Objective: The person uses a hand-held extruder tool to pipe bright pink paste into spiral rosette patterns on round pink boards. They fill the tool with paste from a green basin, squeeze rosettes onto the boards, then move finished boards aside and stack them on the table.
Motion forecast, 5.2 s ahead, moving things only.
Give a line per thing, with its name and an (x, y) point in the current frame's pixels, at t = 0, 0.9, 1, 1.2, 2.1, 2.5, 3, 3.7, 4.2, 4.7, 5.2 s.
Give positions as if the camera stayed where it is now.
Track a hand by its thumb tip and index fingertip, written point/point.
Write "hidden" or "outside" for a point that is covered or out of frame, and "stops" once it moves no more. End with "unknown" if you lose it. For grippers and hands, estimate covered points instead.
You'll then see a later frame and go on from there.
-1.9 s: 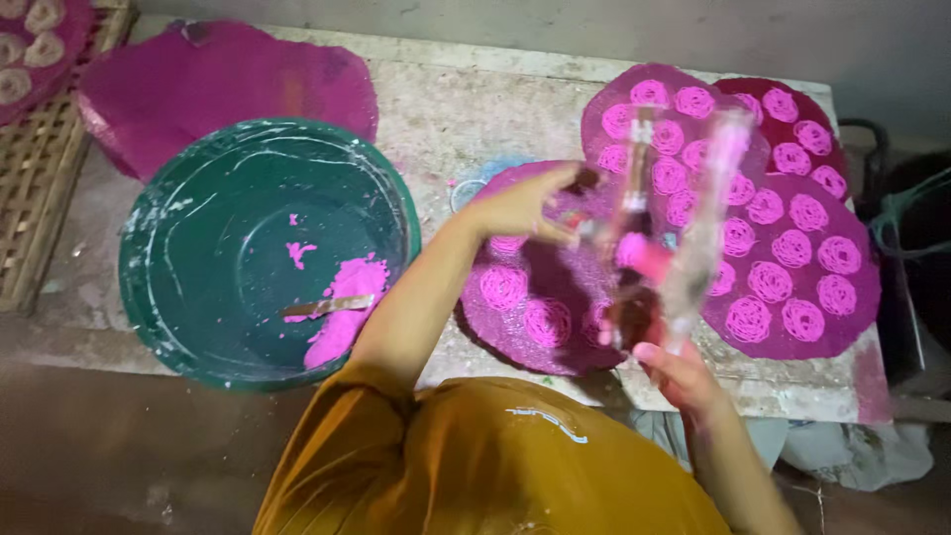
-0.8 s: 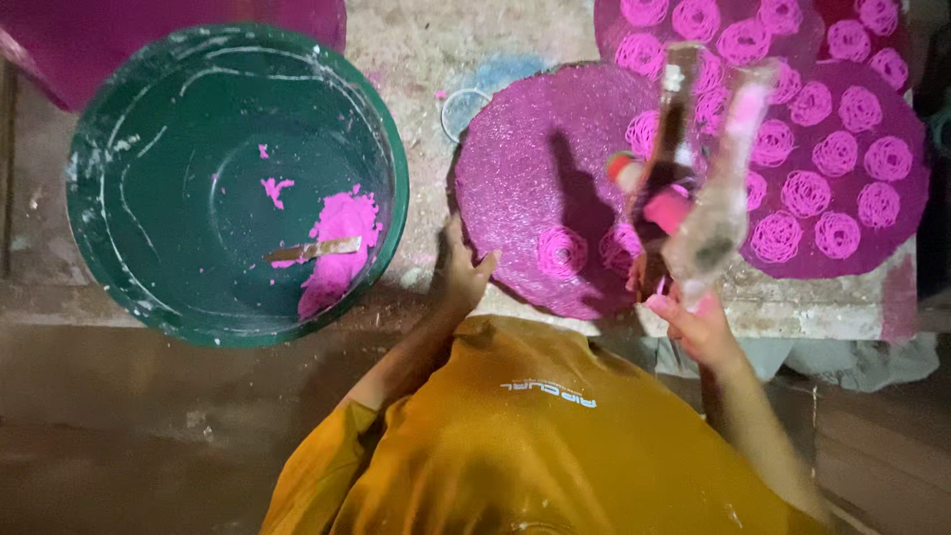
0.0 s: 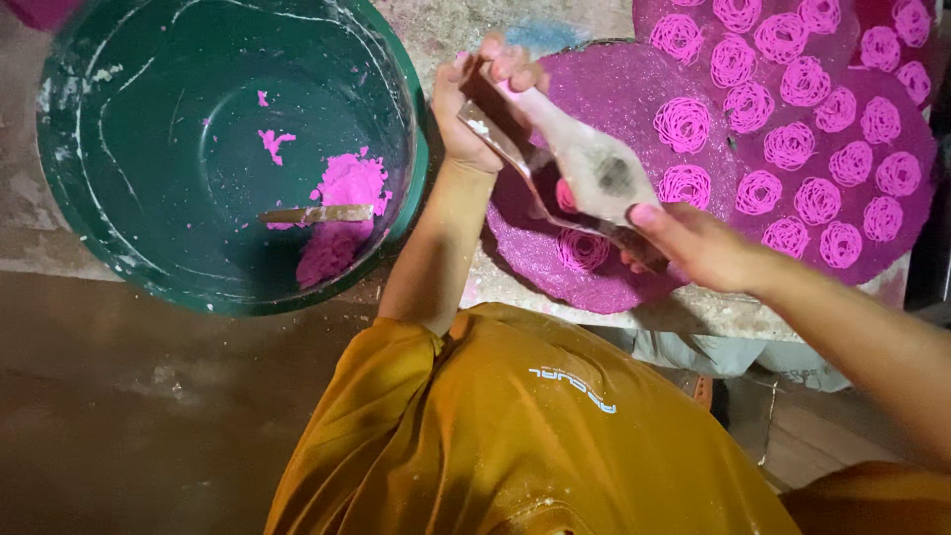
wooden hand-press extruder: (594, 181) (592, 147) (587, 150) (595, 152) (711, 156) (604, 194) (593, 160) (577, 136) (610, 121) (651, 200) (663, 168)
left hand: (455, 59)/(484, 59) (453, 42)/(486, 35) (460, 44)/(517, 55) (495, 126)/(513, 118) (335, 170)/(342, 124) (446, 67)/(509, 66) (442, 56)/(478, 82) (463, 55)/(508, 65) (499, 178)/(511, 142) (532, 59)/(577, 94) (546, 46)/(573, 89)
right hand: (638, 211)/(634, 256) (635, 181)/(633, 201) (631, 182)/(626, 206) (636, 187)/(624, 205) (762, 215)/(695, 189) (656, 209)/(632, 256) (629, 187)/(634, 212) (611, 167)/(625, 195) (643, 157)/(634, 171) (697, 218)/(680, 275) (699, 195)/(701, 223)

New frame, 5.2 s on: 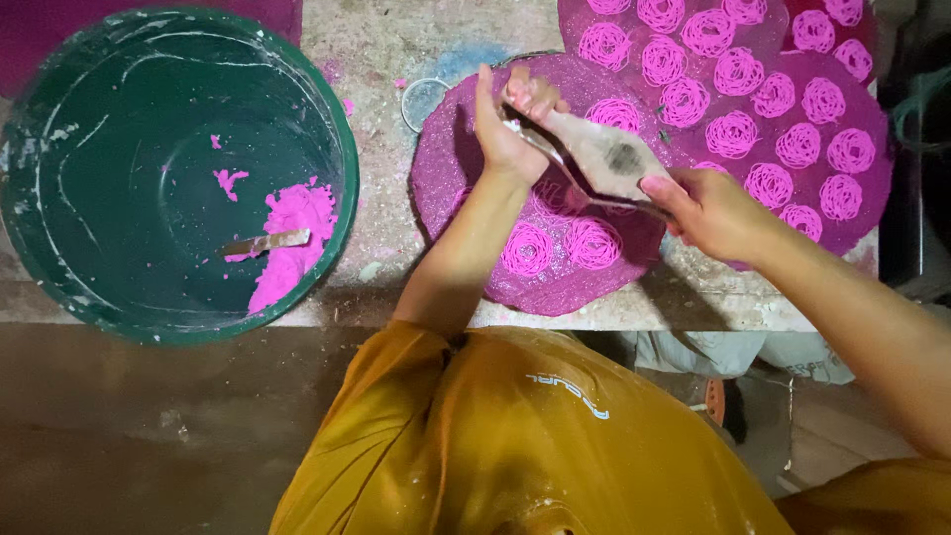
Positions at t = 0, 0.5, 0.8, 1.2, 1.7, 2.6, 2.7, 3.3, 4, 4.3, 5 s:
wooden hand-press extruder: (606, 162) (612, 143) (613, 145) (624, 129) (587, 90) (596, 68) (602, 70) (628, 44) (362, 389) (249, 262) (190, 211)
left hand: (479, 64)/(509, 99) (485, 49)/(514, 77) (532, 113)/(568, 134) (524, 165)/(516, 151) outside/(496, 23) outside/(507, 6) (491, 5)/(540, 8) (547, 80)/(533, 42) (325, 388)/(370, 365) (187, 277)/(211, 265) (214, 273)/(208, 260)
right hand: (644, 183)/(657, 211) (654, 165)/(658, 180) (649, 169)/(657, 195) (659, 155)/(649, 175) (630, 107)/(636, 128) (642, 82)/(651, 105) (645, 81)/(651, 116) (650, 96)/(658, 85) (428, 406)/(460, 360) (406, 212)/(393, 205) (239, 248)/(153, 271)

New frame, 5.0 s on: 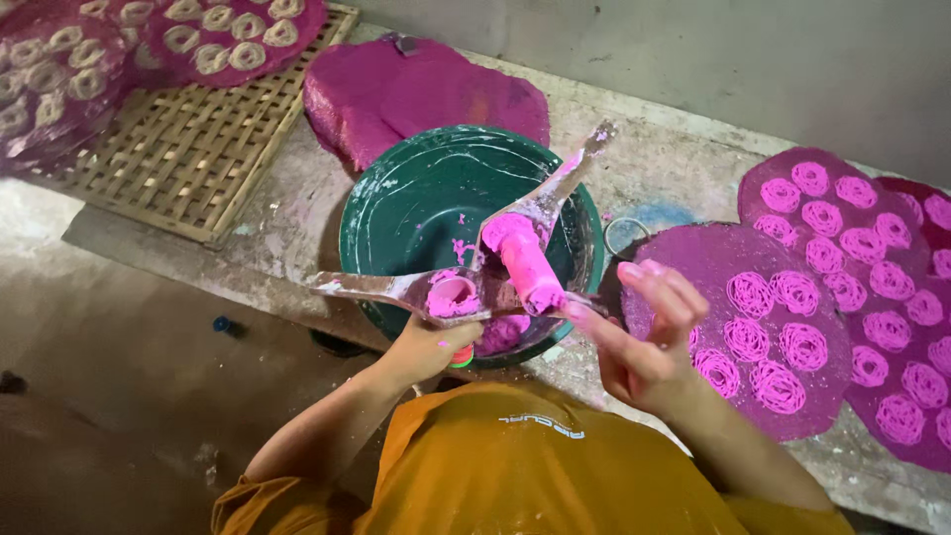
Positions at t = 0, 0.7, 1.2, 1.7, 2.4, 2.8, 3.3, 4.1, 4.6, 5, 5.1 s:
wooden hand-press extruder: (483, 275) (374, 272) (376, 276) (377, 279) (384, 276) (399, 272) (391, 272) (395, 275) (404, 256) (455, 258) (461, 252)
flat wooden spatula: (506, 314) (506, 314) (506, 314) (506, 314) (506, 314) (485, 299) (521, 268) (517, 286) (530, 291) (507, 246) (481, 255)
pink paste rosette: (749, 294) (749, 294) (758, 310) (768, 316) (686, 233) hidden hidden hidden hidden hidden hidden
left hand: (478, 326)/(478, 315) (397, 313)/(395, 311) (392, 321)/(395, 317) (393, 323)/(397, 317) (401, 303)/(389, 291) (423, 279)/(399, 255) (422, 285)/(398, 260) (427, 285)/(402, 257) (431, 264)/(400, 232) (476, 271)/(465, 225) (486, 279)/(477, 233)
right hand: (602, 313)/(568, 312) (790, 347)/(798, 341) (780, 316)/(770, 295) (766, 324)/(771, 314) (699, 252)/(695, 237) (525, 301)/(511, 289) (525, 254)/(506, 240) (537, 287)/(536, 285) (543, 301)/(524, 287) (533, 258)/(537, 244) (512, 265)/(504, 256)

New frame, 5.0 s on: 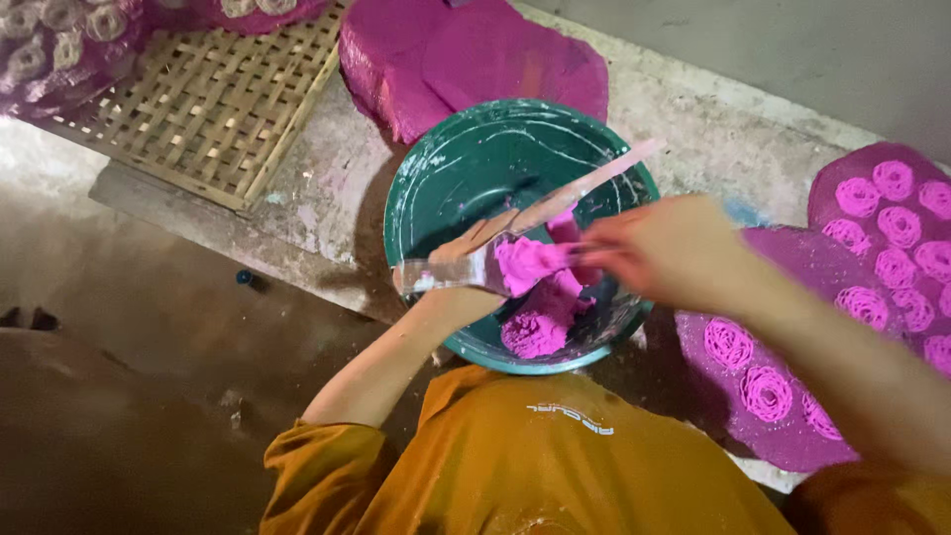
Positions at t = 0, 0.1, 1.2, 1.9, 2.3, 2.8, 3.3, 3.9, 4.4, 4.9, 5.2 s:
wooden hand-press extruder: (502, 256) (508, 248) (471, 164) (506, 220) (453, 184) (405, 156) (736, 346) (884, 421) outside (878, 419) (853, 464)
round pink mesh board: (788, 345) (788, 345) (788, 345) (788, 345) (788, 345) (788, 345) (788, 345) (788, 345) (763, 346) (794, 360) (797, 361)
flat wooden spatula: (565, 251) (537, 262) (558, 216) (543, 235) (555, 209) (531, 292) (545, 311) (563, 334) stops
left hand: (525, 272)/(517, 221) (533, 280)/(528, 229) (485, 174)/(425, 117) (509, 252)/(509, 189) (483, 206)/(437, 150) (432, 196)/(411, 163) (693, 373)/(697, 333) (819, 429)/(834, 395) (722, 261)/(726, 255) (696, 364)/(680, 320) (762, 326)/(842, 308)
right hand: (595, 269)/(598, 251) (571, 275)/(563, 264) (594, 237)/(572, 211) (610, 257)/(594, 241) (613, 239)/(609, 221) (563, 307)/(550, 288) (894, 341)/(932, 231) (941, 526)/(866, 434) outside (890, 521)/(847, 465) (905, 502)/(797, 489)

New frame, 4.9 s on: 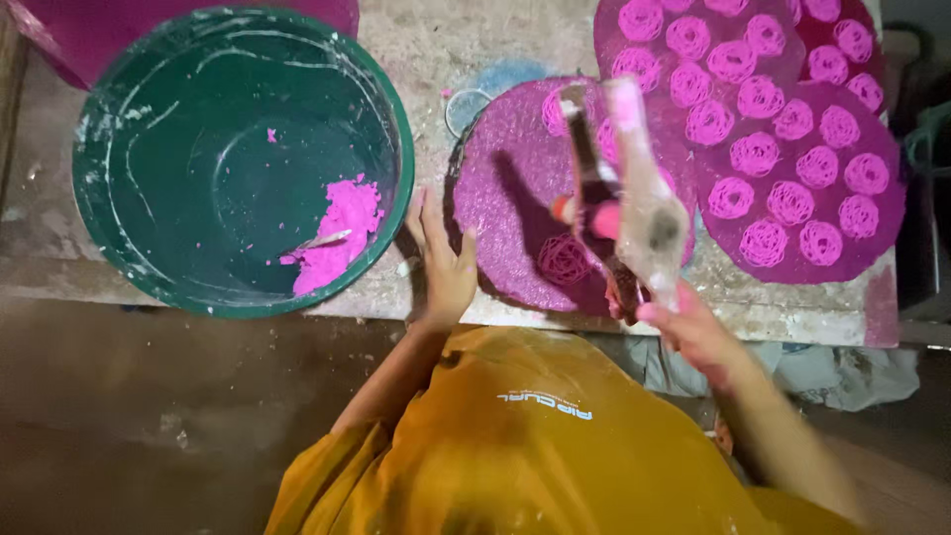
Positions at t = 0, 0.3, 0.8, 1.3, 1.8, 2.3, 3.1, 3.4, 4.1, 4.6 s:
wooden hand-press extruder: (632, 223) (564, 270) (546, 201) (549, 195) (566, 180) (601, 155) (592, 141) (575, 136) (600, 116) (703, 178)
left hand: (471, 228)/(438, 189) (408, 161)/(498, 117) (418, 118)/(441, 112) (411, 107)/(441, 106) (470, 122)/(508, 138) (482, 211)/(483, 169) (458, 50)/(489, 73) (441, 44)/(477, 65) (516, 102)/(542, 114) (508, 185)/(516, 168)
right hand: (646, 310)/(623, 274) (625, 289)/(572, 312) (592, 228)/(592, 265) (590, 224)/(592, 256) (605, 211)/(601, 236) (636, 193)/(614, 206) (628, 161)/(636, 203) (611, 159)/(622, 200) (635, 148)/(638, 174) (734, 230)/(668, 224)

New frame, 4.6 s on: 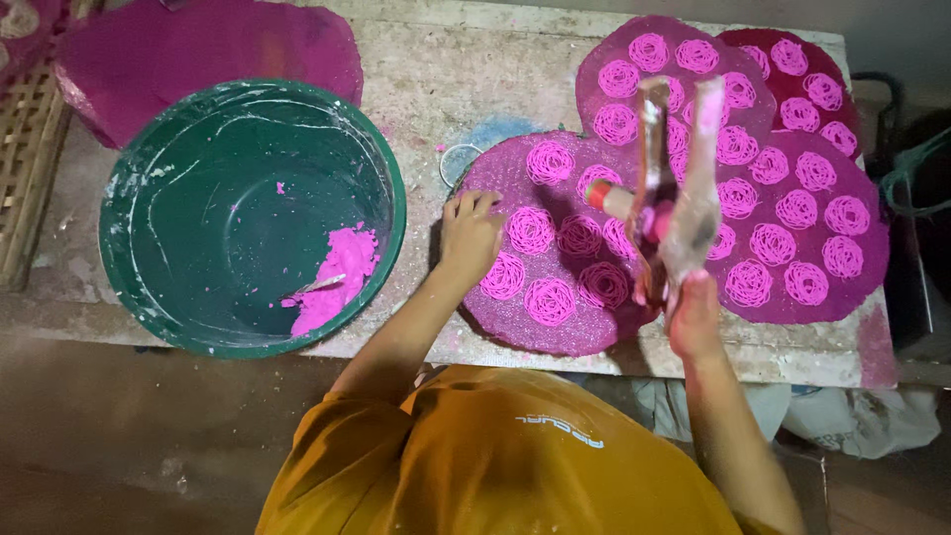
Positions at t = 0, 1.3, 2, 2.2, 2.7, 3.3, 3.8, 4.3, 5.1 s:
wooden hand-press extruder: (676, 226) (743, 285) (535, 254) (515, 236) (505, 227) (520, 223) (543, 225) (553, 278) (571, 267)
left hand: (499, 232)/(506, 217) (480, 302)/(472, 281) (400, 179)/(438, 188) (377, 169)/(413, 190) (374, 162)/(408, 185) (437, 184)/(479, 195) (465, 232)/(454, 203) (468, 198)/(481, 224) (494, 195)/(500, 218)
right hand: (707, 274)/(649, 268) (763, 343)/(699, 311) (581, 261)/(582, 306) (550, 249)/(568, 274) (538, 244)/(556, 260) (552, 240)/(571, 266) (581, 249)/(587, 279) (595, 302)/(602, 318) (616, 290)/(626, 307)

